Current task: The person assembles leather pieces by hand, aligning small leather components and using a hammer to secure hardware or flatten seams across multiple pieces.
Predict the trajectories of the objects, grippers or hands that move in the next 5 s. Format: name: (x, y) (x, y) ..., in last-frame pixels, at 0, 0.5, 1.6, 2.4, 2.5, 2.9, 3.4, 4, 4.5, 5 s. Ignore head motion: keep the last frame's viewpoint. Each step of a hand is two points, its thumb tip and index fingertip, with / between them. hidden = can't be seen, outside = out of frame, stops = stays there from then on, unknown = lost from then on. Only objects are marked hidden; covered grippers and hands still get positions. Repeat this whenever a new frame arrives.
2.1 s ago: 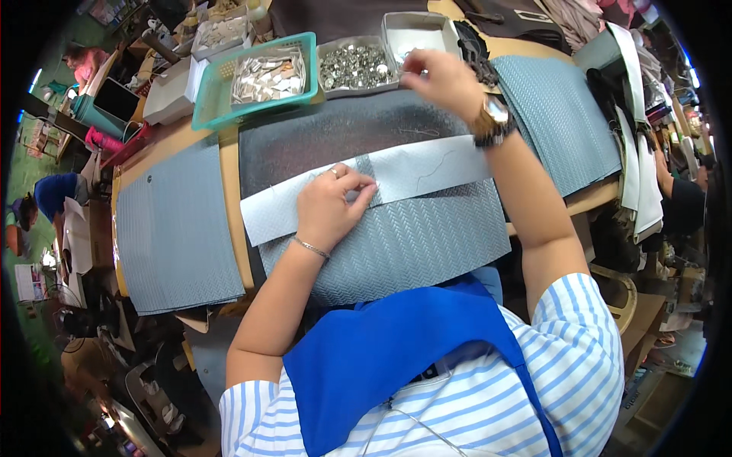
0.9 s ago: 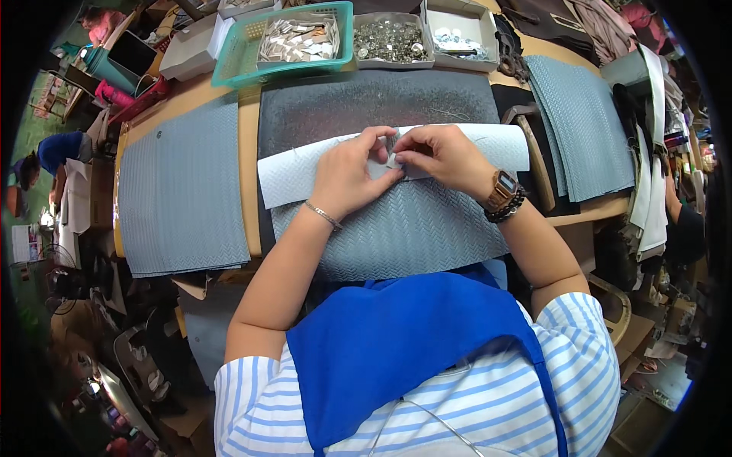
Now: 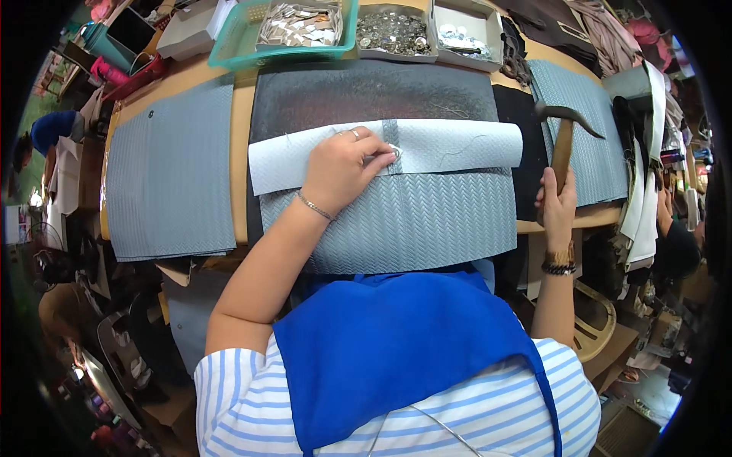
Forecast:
hammer with wooden handle: (562, 152) (444, 173) (527, 127) (530, 135) stops
blue woven leather sheet: (387, 198) (386, 200) (388, 200) (344, 156) (260, 162) (182, 166) (176, 165) (174, 177) (169, 175) (163, 175)
blue woven leather sheet: (587, 135) (587, 135) (587, 135) (587, 135) (587, 135) (587, 135) (587, 135) (587, 135) (586, 127) (417, 177)
left hand: (389, 157)/(387, 151) (383, 157)/(380, 151) (395, 182)/(381, 112) (204, 130)/(204, 120) (117, 145)/(115, 135) (160, 181)/(127, 177) (218, 220)/(200, 172) (150, 202)/(148, 184) (226, 181)/(194, 140) (319, 158)/(322, 144)
right hand: (542, 170)/(546, 162) (456, 211)/(459, 164) (529, 160)/(535, 127) (595, 434)/(615, 420) (613, 427)/(633, 414) (584, 147)/(571, 107) (557, 154)/(576, 130) (559, 146)/(576, 126) (577, 139)/(579, 129) (416, 56)/(418, 45)

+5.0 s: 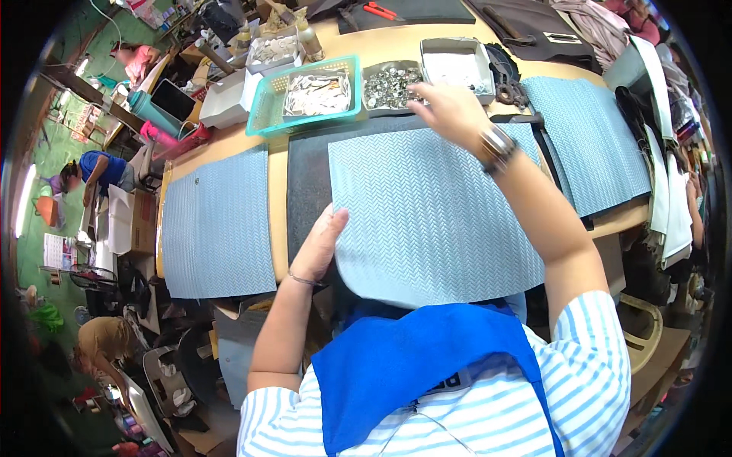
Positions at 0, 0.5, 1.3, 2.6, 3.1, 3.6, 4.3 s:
blue woven leather sheet: (432, 215) (414, 216) stops
round metal snap: hidden hidden (397, 191) (413, 130) (406, 139) (404, 142) hidden
left hand: (346, 206)/(352, 194) (314, 207)/(295, 182) (394, 147)/(395, 147) (408, 121)/(409, 123) (393, 140)/(387, 132) (396, 137)/(394, 123) (398, 153)/(399, 132)
right hand: (417, 109)/(419, 98) (416, 88)/(417, 86) (403, 147)/(399, 145) (417, 133)/(415, 118) (412, 144)/(413, 137) (408, 147)/(409, 142) (415, 144)/(412, 131)

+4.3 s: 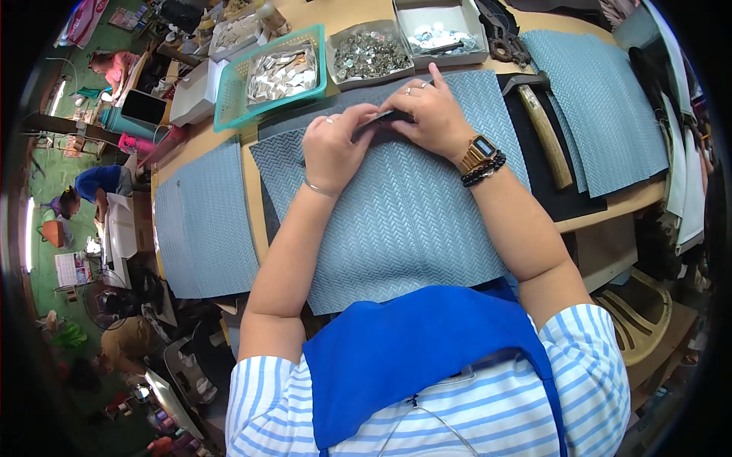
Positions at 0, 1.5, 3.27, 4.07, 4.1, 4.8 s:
blue woven leather sheet: (395, 197) (396, 220) (402, 224) (400, 221) (400, 222) (411, 213)
left hand: (373, 130)/(371, 106) (404, 169)/(395, 167) (387, 163)/(377, 147) (386, 165)/(376, 144) (386, 165)/(376, 144) (397, 167)/(393, 164)
right hand: (393, 117)/(386, 103) (298, 78)/(303, 70) (405, 164)/(410, 156) (405, 162)/(414, 153) (405, 162)/(414, 153) (439, 35)/(442, 31)

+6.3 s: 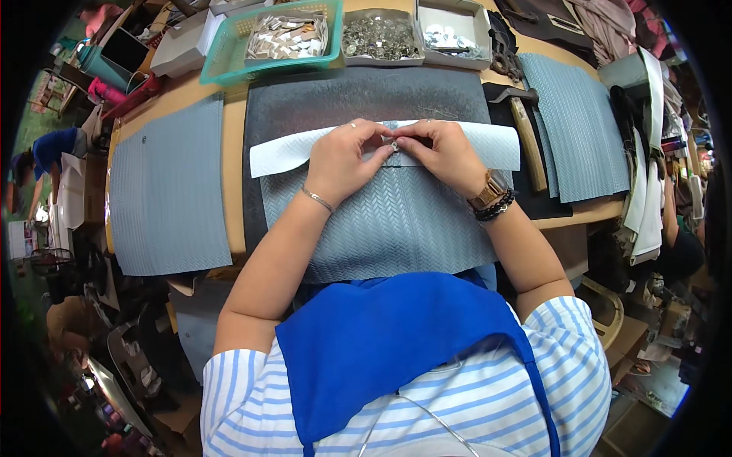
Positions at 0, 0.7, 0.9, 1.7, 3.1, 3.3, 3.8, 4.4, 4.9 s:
hammer with wooden handle: (527, 135) (527, 135) (525, 129) (447, 160) (526, 136) (529, 141) (535, 143) stops
blue woven leather sheet: (387, 201) (386, 199) (401, 189) (389, 197) (375, 163) (317, 164) (228, 177) (165, 191) (165, 191)
blue woven leather sheet: (578, 127) (578, 127) (578, 127) (578, 127) (578, 127) (578, 127) (578, 127) (479, 151) (366, 171)
round metal snap: hidden hidden hidden hidden (388, 98) (331, 74) (146, 140) stops
left hand: (390, 150)/(388, 135) (387, 151)/(383, 145) (387, 147)/(383, 142) (383, 149)/(381, 145) (298, 158)/(292, 144) (202, 154)/(199, 142) unknown
right hand: (400, 142)/(395, 133) (433, 127)/(439, 114) (517, 128)/(528, 119) (457, 195)/(458, 147) (531, 159)/(536, 136) (525, 149)/(529, 129) (562, 136)/(574, 120) (479, 149)/(471, 138) (388, 42)/(387, 37)

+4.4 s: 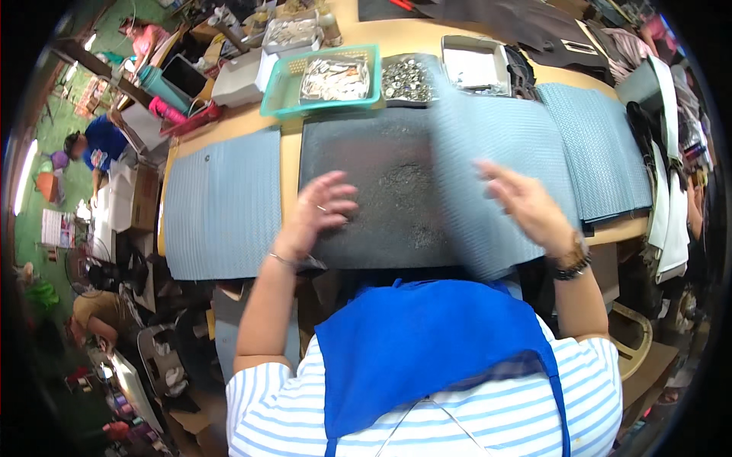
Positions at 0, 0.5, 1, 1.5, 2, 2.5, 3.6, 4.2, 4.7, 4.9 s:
blue woven leather sheet: (501, 177) (407, 198) (414, 192) stops
round metal snap: hidden hidden hidden (415, 117) (404, 138) (397, 153) hidden (412, 162) (412, 129) (410, 128)
left hand: (309, 175)/(335, 173) (327, 195)/(313, 170) (359, 158)/(354, 134) (409, 123)/(410, 115) (404, 149)/(402, 150) (387, 158)/(382, 142) (390, 126)/(382, 111) (393, 119)/(388, 103) stops
right hand: (498, 175)/(494, 166) (422, 82)/(421, 77) (417, 85)/(418, 83) (422, 118)/(413, 117) (410, 125)/(408, 129) (408, 145)/(401, 141) (418, 125)/(416, 112) (417, 142)/(414, 134) (416, 135)/(414, 129) (412, 131)/(413, 122)

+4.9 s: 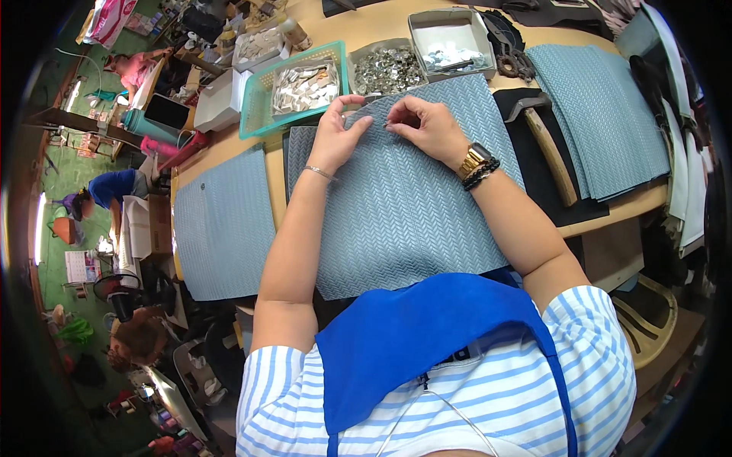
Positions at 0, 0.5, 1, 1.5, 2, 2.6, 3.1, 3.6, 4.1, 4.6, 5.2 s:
blue woven leather sheet: (403, 192) (402, 194) (401, 196) (398, 202) (408, 223) (395, 222) (399, 226) (402, 221) (404, 220) (404, 220) (409, 217)
left hand: (371, 120)/(363, 100) (374, 124)/(367, 102) (381, 132)/(370, 109) (370, 137)/(373, 128) (401, 191)/(399, 176) (408, 177)/(402, 175) (402, 183)/(394, 154) (395, 176)/(389, 156) (392, 174)/(384, 156) (394, 177)/(392, 168) (404, 179)/(400, 176)
right hand: (391, 128)/(391, 119) (390, 124)/(393, 115) (394, 117)/(392, 105) (394, 130)/(393, 125) (408, 178)/(409, 168) (328, 86)/(331, 81) (405, 160)/(398, 154) (410, 171)/(409, 160) (405, 168)/(411, 156) (408, 169)/(406, 158) (469, 55)/(469, 50)

